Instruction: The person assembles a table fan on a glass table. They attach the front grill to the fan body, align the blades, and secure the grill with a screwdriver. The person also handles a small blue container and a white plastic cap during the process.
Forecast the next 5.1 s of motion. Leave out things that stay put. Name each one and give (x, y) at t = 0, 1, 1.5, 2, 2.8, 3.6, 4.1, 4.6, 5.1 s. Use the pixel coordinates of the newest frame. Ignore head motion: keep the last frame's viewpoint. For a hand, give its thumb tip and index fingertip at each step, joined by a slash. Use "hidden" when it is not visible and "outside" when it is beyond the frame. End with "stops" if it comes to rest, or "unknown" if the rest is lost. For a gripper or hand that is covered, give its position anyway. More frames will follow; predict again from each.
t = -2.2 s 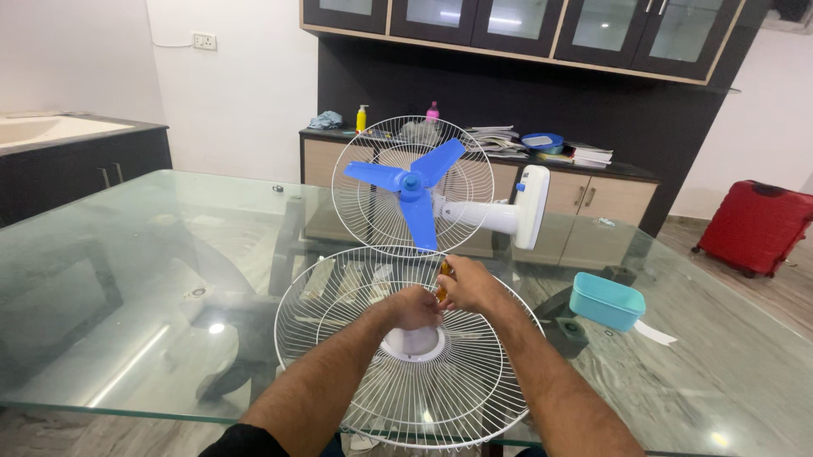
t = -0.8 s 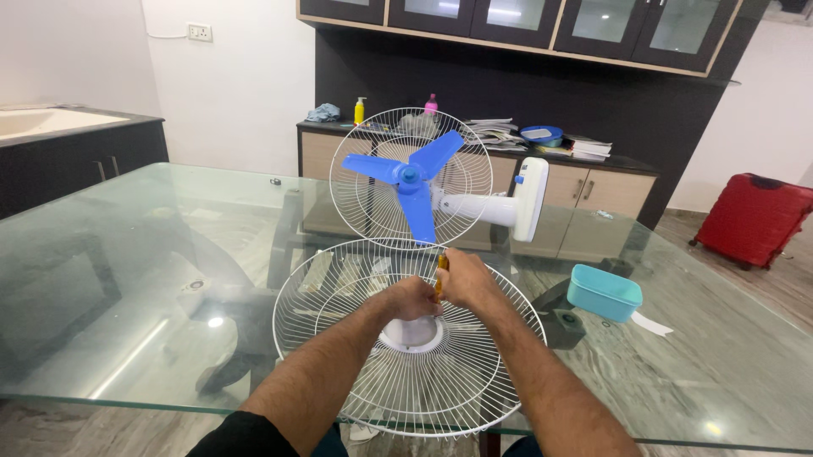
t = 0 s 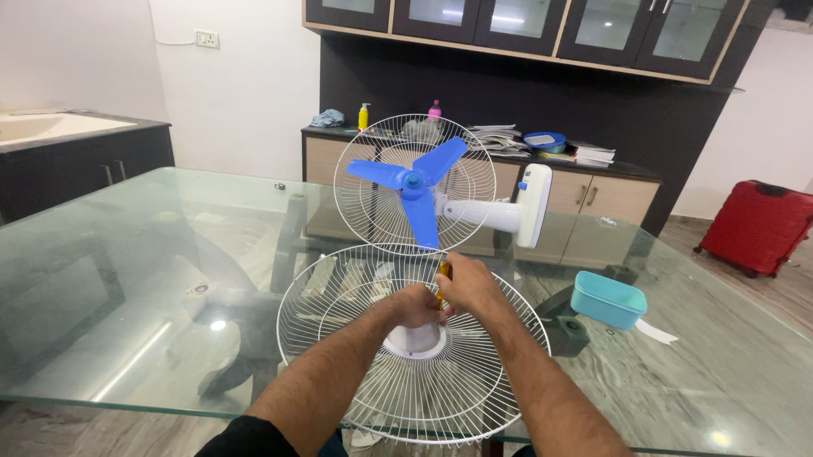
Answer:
yellow-handled screwdriver: (442, 282) (438, 288) (440, 291) (447, 290) (452, 294) (446, 299) (445, 300) (446, 300) (488, 258)
left hand: (447, 322)/(437, 319) (449, 319)/(440, 317) (447, 318)/(441, 316) (445, 317)/(443, 316) (445, 320)/(444, 320) (426, 332)/(442, 317) (430, 330)/(440, 316) (428, 331)/(441, 316) (401, 313)/(421, 302)
right hand: (437, 278)/(448, 273) (435, 281)/(445, 277) (436, 279)/(454, 282) (446, 278)/(466, 283) (445, 285)/(464, 284) (448, 295)/(451, 293) (452, 295)/(453, 295) (448, 295)/(451, 287) (482, 254)/(484, 254)

